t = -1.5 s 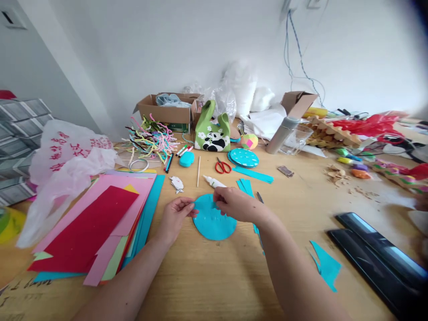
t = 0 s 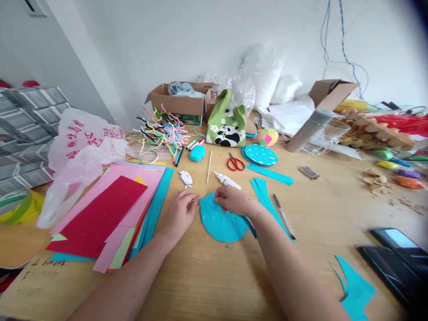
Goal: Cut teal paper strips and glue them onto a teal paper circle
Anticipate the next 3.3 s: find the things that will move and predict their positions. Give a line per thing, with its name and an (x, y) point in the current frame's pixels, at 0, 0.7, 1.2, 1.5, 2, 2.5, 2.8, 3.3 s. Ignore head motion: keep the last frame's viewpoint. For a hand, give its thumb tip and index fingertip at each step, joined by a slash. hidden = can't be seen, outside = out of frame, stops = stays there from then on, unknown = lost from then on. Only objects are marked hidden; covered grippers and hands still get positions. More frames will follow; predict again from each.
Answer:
teal paper strip: (219, 204) (221, 207) (221, 207) (222, 207) (221, 207) (219, 201) (217, 196) (218, 195)
left hand: (195, 201)/(201, 197) (193, 206)/(205, 203) (195, 207)/(205, 203) (195, 208)/(205, 205) (196, 208)/(205, 205) (200, 211)/(205, 209) stops
right hand: (218, 201)/(216, 205) (218, 201)/(215, 202) (218, 201)/(215, 203) (219, 201)/(215, 201) (218, 201)/(214, 201) (214, 199)/(213, 199) stops

